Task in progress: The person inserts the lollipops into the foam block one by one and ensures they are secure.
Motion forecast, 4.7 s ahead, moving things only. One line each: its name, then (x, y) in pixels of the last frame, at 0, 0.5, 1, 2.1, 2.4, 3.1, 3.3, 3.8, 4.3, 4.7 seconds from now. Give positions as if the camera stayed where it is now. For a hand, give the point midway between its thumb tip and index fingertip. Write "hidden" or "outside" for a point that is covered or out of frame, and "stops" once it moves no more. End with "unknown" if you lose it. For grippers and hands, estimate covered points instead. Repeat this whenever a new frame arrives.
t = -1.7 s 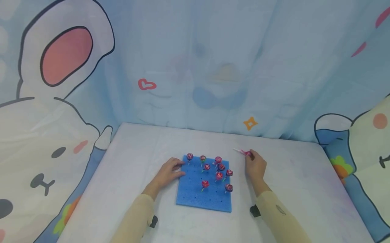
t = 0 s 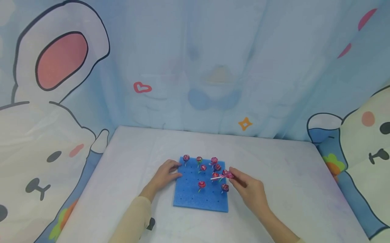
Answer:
pink wrapped lollipop: (227, 175) (218, 191) (215, 196) (210, 197) stops
right hand: (239, 174) (231, 187) (228, 192) (219, 195) (215, 195) (216, 195) (217, 194) (217, 194) (218, 194) (220, 188)

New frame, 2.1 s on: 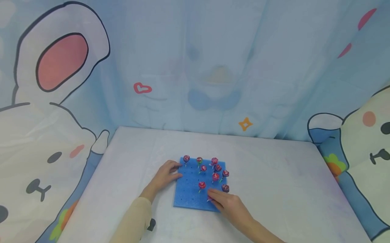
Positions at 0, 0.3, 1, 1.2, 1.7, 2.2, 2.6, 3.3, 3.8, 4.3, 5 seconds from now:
right hand: (219, 196) (216, 196) (216, 196) (217, 195) (218, 195) (218, 195) (220, 189) (232, 169) (226, 169) stops

